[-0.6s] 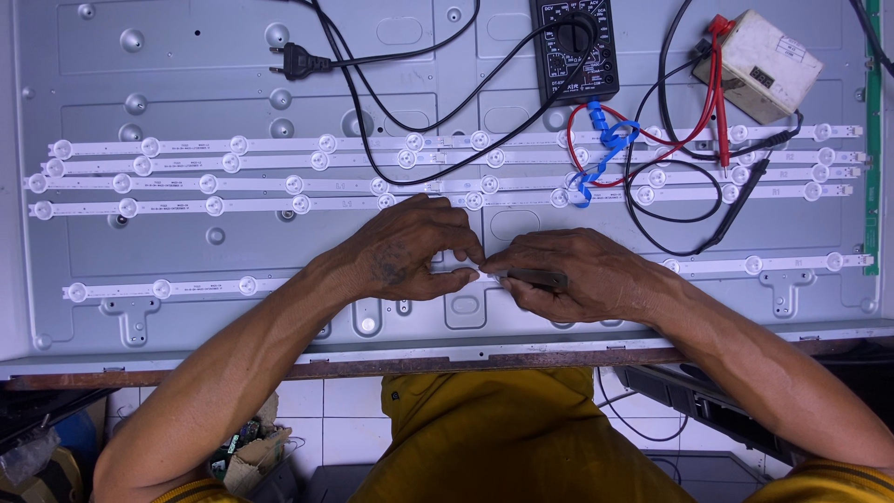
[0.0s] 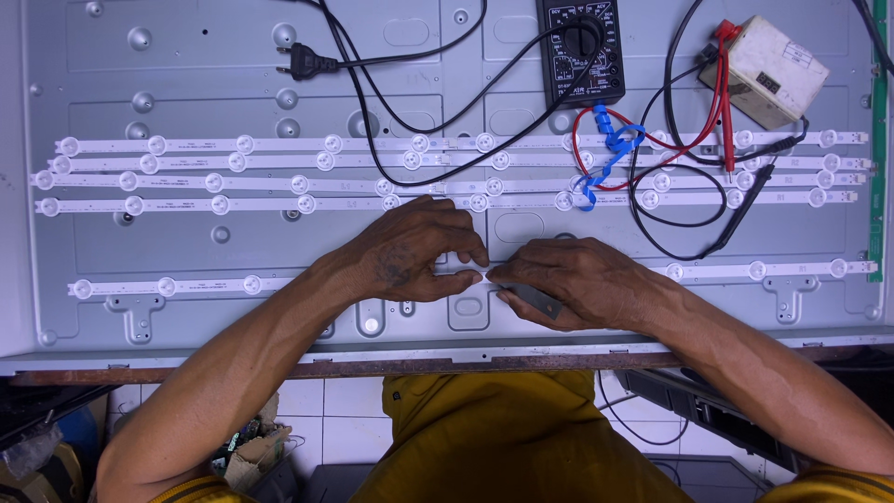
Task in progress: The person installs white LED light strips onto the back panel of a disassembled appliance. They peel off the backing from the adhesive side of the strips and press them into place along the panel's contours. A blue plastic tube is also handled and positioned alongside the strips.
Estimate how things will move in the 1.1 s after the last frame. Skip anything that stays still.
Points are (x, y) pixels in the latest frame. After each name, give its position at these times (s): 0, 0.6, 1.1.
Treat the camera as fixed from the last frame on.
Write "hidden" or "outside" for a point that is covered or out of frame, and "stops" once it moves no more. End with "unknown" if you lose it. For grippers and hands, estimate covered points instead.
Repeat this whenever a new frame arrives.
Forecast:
small dark metal hand tool: (532, 296) (515, 284) (545, 297)

